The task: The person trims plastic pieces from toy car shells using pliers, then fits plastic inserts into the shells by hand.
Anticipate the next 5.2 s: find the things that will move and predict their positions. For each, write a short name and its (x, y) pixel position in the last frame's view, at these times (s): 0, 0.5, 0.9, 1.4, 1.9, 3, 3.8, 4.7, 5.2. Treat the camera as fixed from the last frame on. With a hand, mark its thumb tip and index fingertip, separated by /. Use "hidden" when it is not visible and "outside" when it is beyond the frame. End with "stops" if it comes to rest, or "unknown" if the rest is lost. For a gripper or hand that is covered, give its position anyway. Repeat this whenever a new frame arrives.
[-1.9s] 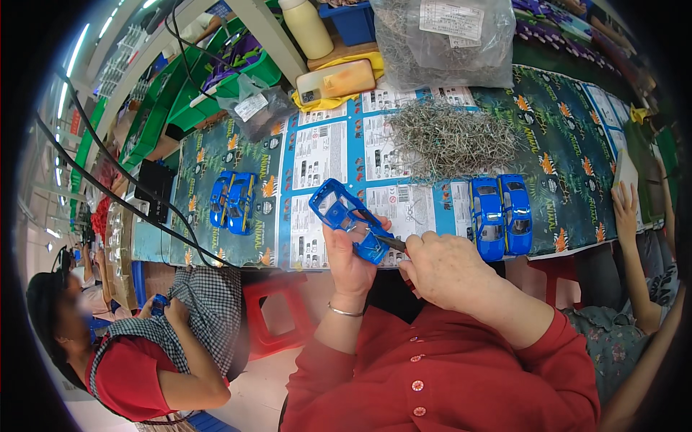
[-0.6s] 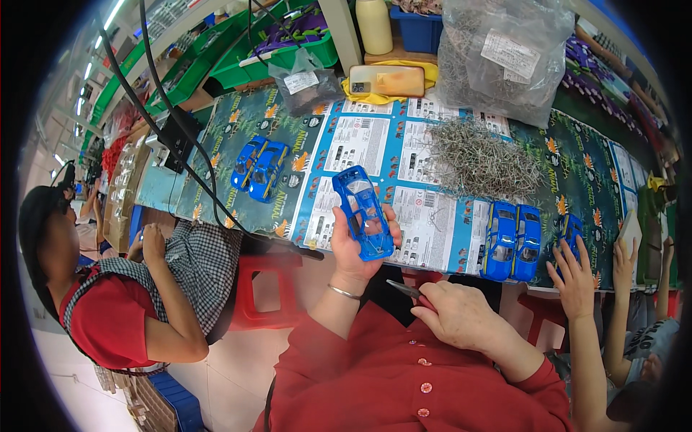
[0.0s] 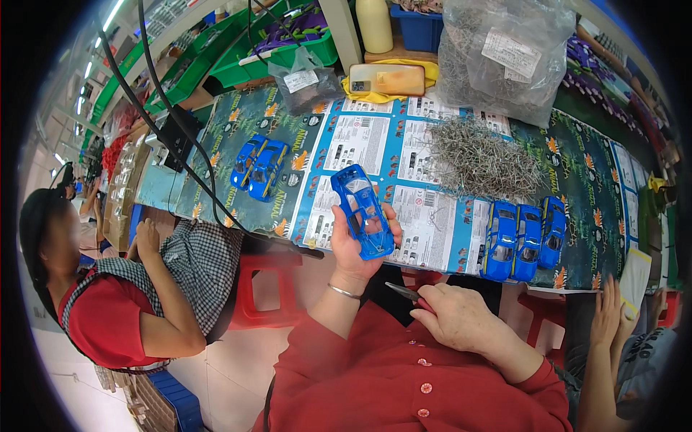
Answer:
blue toy car shell: (362, 212) (373, 210) (382, 207) hidden (606, 229) (618, 254) (642, 223) (622, 215) (644, 221)
red-handled pliers: (417, 299) (423, 297) (440, 296) (508, 310) (570, 319) (574, 301) (514, 323) (507, 321) (507, 321)
left hand: (330, 205)/(376, 189) (340, 204)/(388, 202) (354, 203)/(386, 196) (515, 158)/(546, 153) (569, 208)/(580, 194) (585, 247)/(589, 208) (564, 175)/(575, 168) (557, 182)/(570, 178) (599, 199)/(590, 164)
right hand: (416, 315)/(428, 300) (422, 312)/(433, 298) (439, 314)/(449, 297) (532, 320)/(533, 294) (569, 337)/(565, 309) (565, 311)/(586, 292) (510, 340)/(515, 322) (503, 337)/(507, 318) (502, 336)/(507, 318)

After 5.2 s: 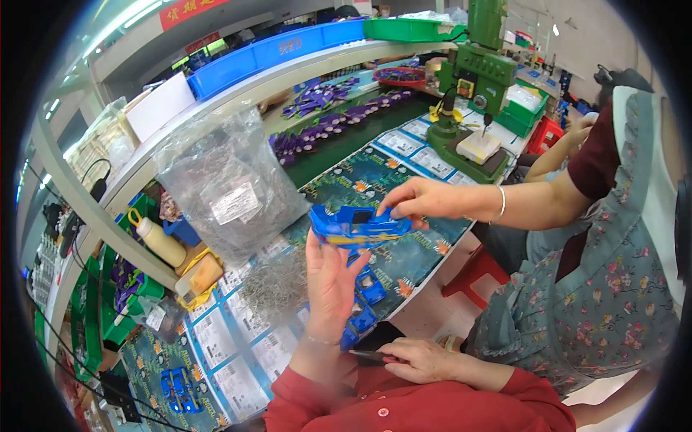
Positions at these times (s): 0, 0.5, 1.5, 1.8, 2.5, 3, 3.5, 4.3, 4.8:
red-handled pliers: (383, 357) (360, 367) (342, 380) (337, 380) (337, 381) (338, 381) (341, 380) hidden hidden
left hand: (334, 247)/(321, 224) (276, 304)/(286, 317) (294, 325)/(286, 313) (297, 326)/(288, 313) (296, 326)/(289, 313) (298, 324)/(291, 311) (303, 323)/(298, 311) (304, 331)/(298, 317) (304, 329)/(297, 317)
right hand: (389, 368)/(383, 355) (370, 375)/(365, 366) (347, 389)/(345, 381) (343, 387)/(344, 382) (343, 389)/(342, 383) (346, 388)/(344, 381) (352, 388)/(349, 381) (353, 393)/(348, 383) (352, 393)/(348, 384)

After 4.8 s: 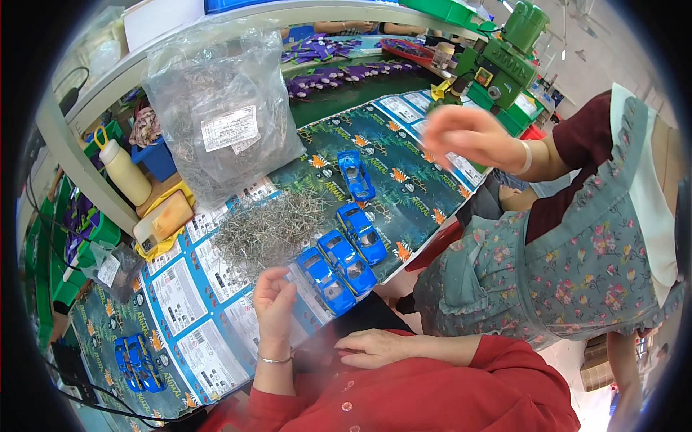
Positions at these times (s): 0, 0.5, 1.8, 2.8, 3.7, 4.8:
left hand: (294, 287)/(286, 272) (291, 282)/(285, 270) (280, 278)/(275, 268) (289, 283)/(287, 273) (300, 281)/(294, 268) (313, 273)/(307, 263)
right hand: (347, 363)/(338, 352) (346, 359)/(339, 351) (330, 351)/(327, 345) (327, 351)/(323, 343) (354, 358)/(343, 345) (365, 357)/(352, 340)

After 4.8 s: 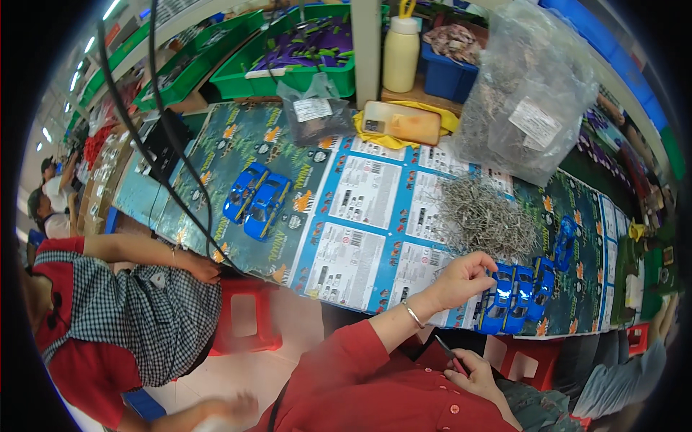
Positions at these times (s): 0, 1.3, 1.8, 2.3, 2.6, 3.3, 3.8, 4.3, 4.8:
red-handled pliers: (453, 359) (439, 352) (443, 357) (469, 362) (473, 347) (469, 299) (461, 294) (477, 294) (481, 310)
blue toy car shell: (496, 298) (496, 298) (495, 298) (477, 273) (441, 263) (385, 259) (404, 264) (429, 274) (436, 278)
left hand: (490, 283)/(494, 272) (471, 273)/(476, 263) (495, 302)/(497, 268) (469, 266)/(479, 245) (419, 251)/(428, 234) (373, 264)/(382, 231) (407, 272)/(405, 234) (433, 283)/(433, 243) (437, 288)/(439, 243)
right hand: (445, 375)/(451, 354) (435, 373)/(438, 349) (438, 376)/(441, 353) (463, 377)/(466, 358) (471, 365)/(468, 345) (467, 317)/(477, 296) (476, 308)/(477, 295) (491, 310)/(494, 299) (475, 329)/(484, 307)

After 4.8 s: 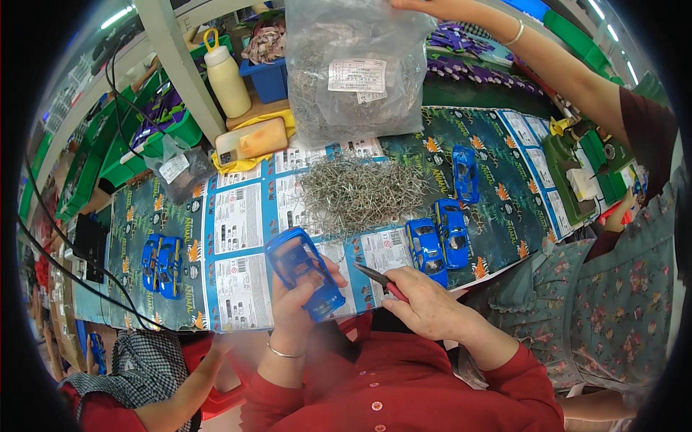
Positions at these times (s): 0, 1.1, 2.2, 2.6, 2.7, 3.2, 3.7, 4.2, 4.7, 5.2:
red-handled pliers: (387, 283) (404, 271) (382, 288) (380, 287) (379, 286) (370, 278) stops
blue toy car shell: (305, 274) (319, 262) (311, 257) (314, 256) (314, 256) (314, 254) (314, 252) (317, 252) (317, 251) (310, 250)
left hand: (310, 284)/(303, 240) (325, 271)/(311, 227) (313, 275)/(297, 227) (337, 272)/(310, 231) (336, 275)/(316, 233) (331, 274)/(317, 236) (330, 265)/(315, 237) (333, 258)/(324, 237) (332, 265)/(322, 236) (323, 263)/(316, 236)
right hand: (388, 304)/(390, 279) (406, 287)/(407, 271) (387, 302)/(388, 287) (385, 302)/(388, 290) (385, 300)/(388, 291) (379, 291)/(383, 285) (381, 297)/(382, 286) (391, 301)/(389, 291) (381, 296)/(385, 289) (381, 295)/(383, 287)

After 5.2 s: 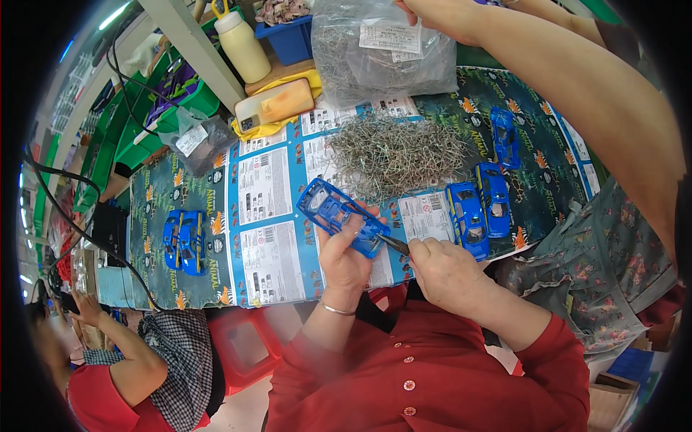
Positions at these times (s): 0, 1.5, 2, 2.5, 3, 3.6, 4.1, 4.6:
red-handled pliers: (408, 249) (402, 237) (397, 234) (395, 230) (392, 219) (405, 234) (418, 253) (416, 258)
blue toy car shell: (343, 217) (352, 215) (354, 214) (352, 216) (357, 213) (349, 212) (353, 208) (355, 207)
left hand: (357, 230)/(349, 201) (368, 241)/(358, 199) (369, 238)/(347, 195) (368, 241)/(351, 197) (371, 236)/(349, 193) (360, 227)/(347, 195) (338, 217)/(346, 193) (343, 215)/(348, 190)
right hand: (419, 265)/(422, 256) (419, 253)/(421, 243) (421, 244)/(420, 236) (419, 237)/(419, 235) (417, 234)/(419, 230) (415, 251)/(418, 238) (422, 270)/(425, 256) (422, 276)/(421, 268)

